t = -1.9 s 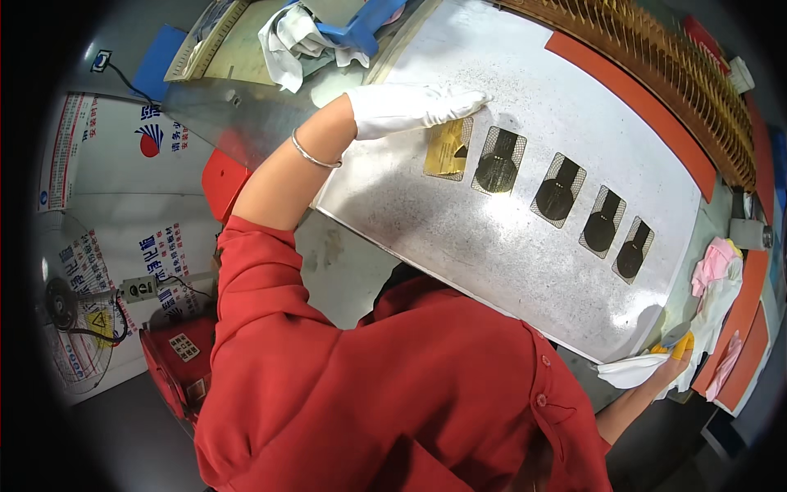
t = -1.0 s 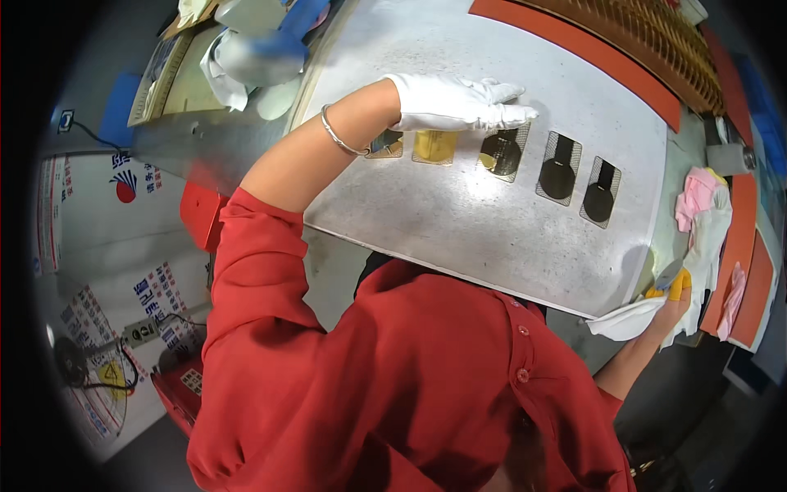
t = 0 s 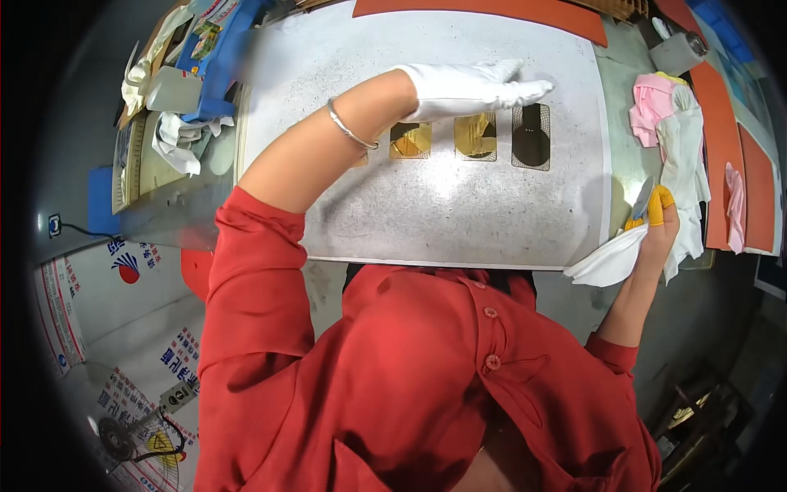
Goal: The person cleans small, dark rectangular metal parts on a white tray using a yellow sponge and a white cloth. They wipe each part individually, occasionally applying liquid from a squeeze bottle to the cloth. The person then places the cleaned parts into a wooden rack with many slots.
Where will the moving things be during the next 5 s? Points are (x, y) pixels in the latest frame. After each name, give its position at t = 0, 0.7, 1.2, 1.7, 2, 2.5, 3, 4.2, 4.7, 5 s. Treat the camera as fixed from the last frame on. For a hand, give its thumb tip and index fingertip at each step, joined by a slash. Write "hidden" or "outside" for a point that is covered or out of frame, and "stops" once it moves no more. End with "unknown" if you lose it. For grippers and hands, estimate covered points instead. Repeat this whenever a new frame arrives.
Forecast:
white wiping cloth: (607, 260) (605, 261) (510, 259) (295, 173) (241, 147) (212, 48) (205, 47) (678, 216) (659, 225) (681, 222)
thin round gray disc: (642, 198) (641, 199) (545, 153) (259, 137) (200, 107) (177, 19) (170, 24) (699, 171) (656, 148) (623, 135)
left hand: (546, 100)/(515, 71) (625, 136)/(590, 108) (529, 262)/(513, 224) (291, 156)/(266, 121) (216, 123)/(216, 103) (200, 80)/(176, 85) (201, 82)/(179, 84) (674, 109)/(691, 95) (671, 115)/(684, 121) (693, 110)/(695, 98)
right hand: (652, 195)/(649, 186) (653, 195)/(648, 185) (572, 134)/(546, 116) (249, 129)/(248, 112) (193, 99)/(193, 100) outside/(171, 18) (170, 6)/(164, 19) (707, 158)/(708, 158) (671, 154)/(672, 152) (694, 153)/(699, 145)

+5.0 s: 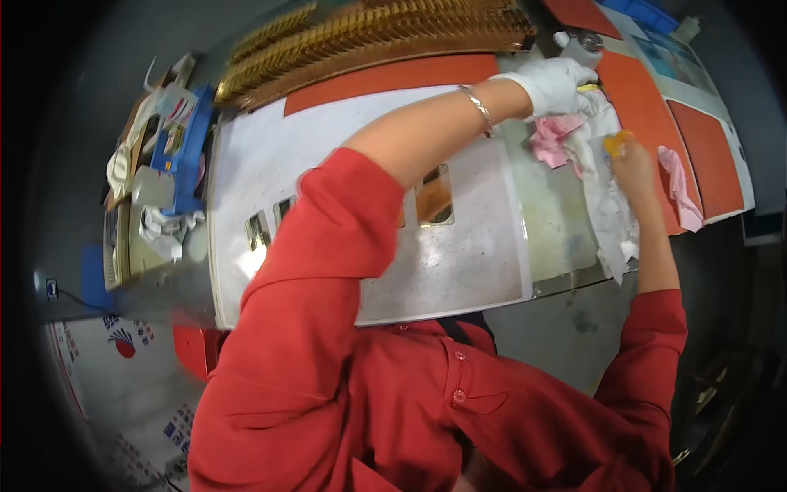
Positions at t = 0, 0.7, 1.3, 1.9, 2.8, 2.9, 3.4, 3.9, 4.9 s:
white wiping cloth: (619, 221) (489, 228) (478, 229) (477, 252) (484, 305) (484, 301) (439, 234) (437, 257) (427, 275)
thin round gray disc: (523, 164) (426, 172) (422, 169) (423, 193) (437, 254) (434, 248) (378, 176) (381, 199) (365, 224)
left hand: (589, 109)/(592, 94) (420, 229)/(396, 172) (424, 222)/(402, 162) (425, 219)/(409, 163) (411, 244)/(402, 160) (390, 233)/(371, 156) (379, 230)/(353, 172) (378, 230)/(361, 173) (329, 240)/(305, 176)
right hand: (612, 149)/(616, 138) (438, 171)/(439, 159) (432, 174)/(444, 170) (430, 193)/(448, 191) (437, 244)/(458, 239) (434, 242)/(454, 234) (386, 179)/(396, 165) (386, 200)/(400, 192) (364, 221)/(380, 206)

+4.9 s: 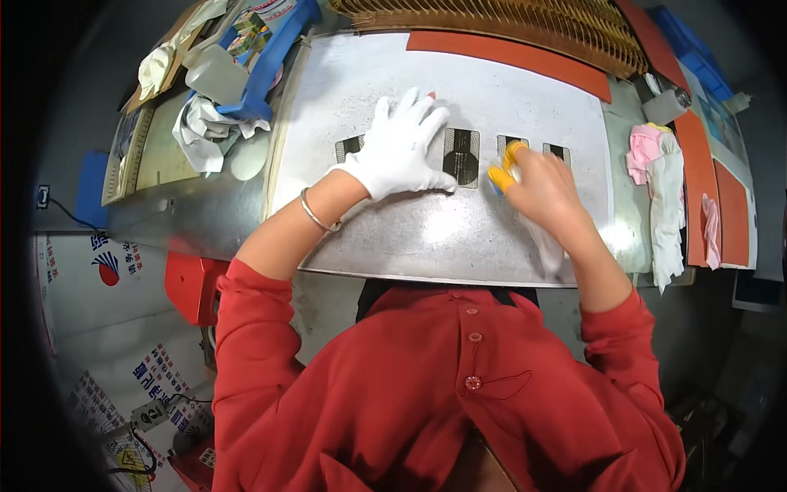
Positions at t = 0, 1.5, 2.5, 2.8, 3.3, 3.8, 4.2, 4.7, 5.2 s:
white wiping cloth: (546, 246) (510, 273) (462, 217) (465, 238) (481, 270) (420, 189) (415, 210) (448, 221) (557, 304)
thin round gray disc: (496, 181) (452, 211) (393, 131) (401, 174) (405, 216) (350, 139) (397, 163) (476, 207) (563, 264)
left hand: (448, 185)/(443, 112) (428, 204)/(440, 120) (397, 186)/(386, 128) (394, 195)/(388, 129) (370, 200)/(360, 124) (354, 194)/(329, 136) (354, 196)/(341, 135) (343, 216)/(338, 139) (482, 201)/(486, 115)
right hand: (500, 177)/(514, 169) (457, 208)/(472, 207) (405, 158)/(419, 152) (409, 179)/(421, 175) (413, 217)/(428, 207) (355, 140)/(368, 135) (363, 159)/(368, 154) (364, 204)/(368, 201) (555, 245)/(549, 243)

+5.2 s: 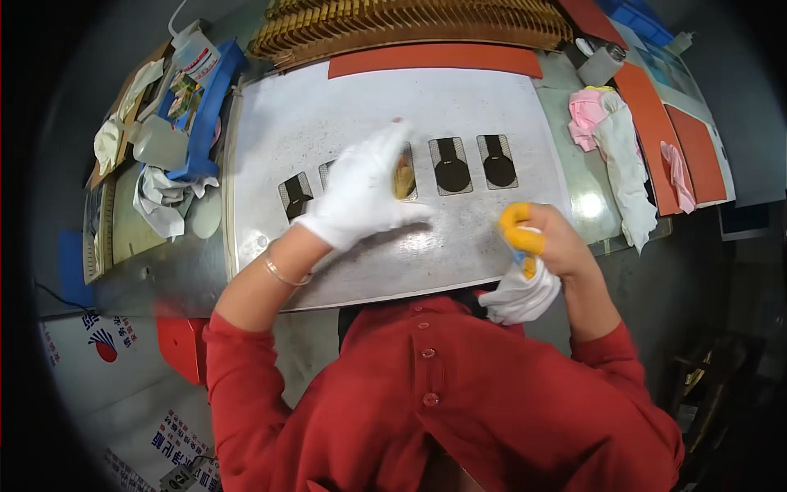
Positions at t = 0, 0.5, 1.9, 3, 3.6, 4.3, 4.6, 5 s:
rectangular metal plate: (296, 197) (296, 197) (296, 197) (296, 197) (300, 203) (303, 209) (313, 216) (291, 213)
rectangular metal plate: (327, 173) (327, 173) (327, 173) (327, 173) (354, 207) (343, 189) stops
rectangular metal plate: (450, 165) (450, 165) (474, 175) (446, 164) stops
rectangular metal plate: (497, 161) (512, 167) (507, 158) stops
white wiping cloth: (520, 293) (583, 261) (582, 266) (583, 265) (583, 266) (588, 265) stops
thin round gray disc: (518, 252) (594, 208) (597, 212) (594, 210) (596, 208) (602, 206) stops
left hand: (423, 210)/(407, 124) (503, 192)/(520, 150) (478, 195)/(472, 146) (409, 205)/(411, 141) (349, 220)/(357, 173) (308, 234)/(293, 166) (311, 230)/(308, 192) (286, 248)/(277, 184)
right hand: (504, 235)/(499, 234) (600, 200)/(593, 197) (606, 203)/(598, 198) (601, 202)/(595, 195) (606, 201)/(598, 195) (610, 201)/(604, 195) stops

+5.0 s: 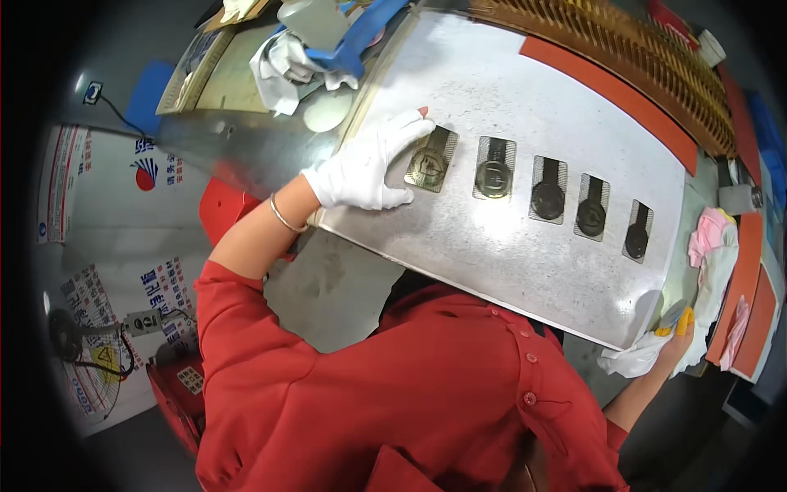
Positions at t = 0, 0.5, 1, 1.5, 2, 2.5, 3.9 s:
white wiping cloth: (632, 357) (635, 358) (636, 357) (676, 344) (683, 341) stops
thin round gray disc: (673, 315) (674, 316) (674, 316) (678, 307) (683, 299) (687, 289) (687, 289)
small pink cloth: (734, 332) (734, 332) (734, 332) (734, 332) (726, 340) (733, 349) (614, 269)
left hand: (403, 189)/(430, 124) (447, 143)/(468, 119) (441, 139)/(456, 120) (425, 122)/(444, 116) (419, 120)/(432, 120) (469, 121)/(463, 125) (587, 243)/(577, 214)
right hand: (682, 315)/(680, 306) (687, 314)/(684, 305) (685, 316)/(683, 305) (676, 281)/(684, 279) (740, 293)/(748, 289) (748, 316)/(747, 312) (569, 235)/(576, 214)

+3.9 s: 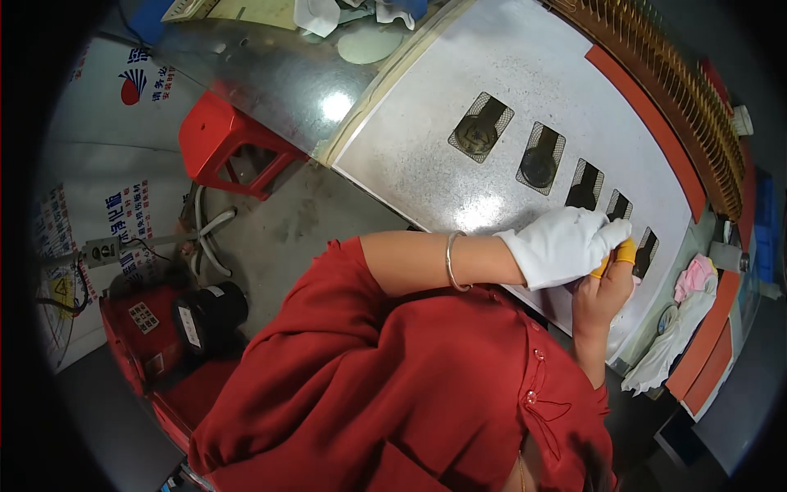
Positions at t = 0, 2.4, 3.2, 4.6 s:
small pink cloth: (632, 287) hidden (488, 143) (525, 220)
left hand: (620, 257)/(613, 227) (540, 117)/(521, 89) (459, 105)/(492, 92) (474, 101)/(503, 91)
right hand: (598, 244)/(608, 226) (752, 264)/(756, 262) (475, 138)/(482, 131) (495, 218)/(498, 206)

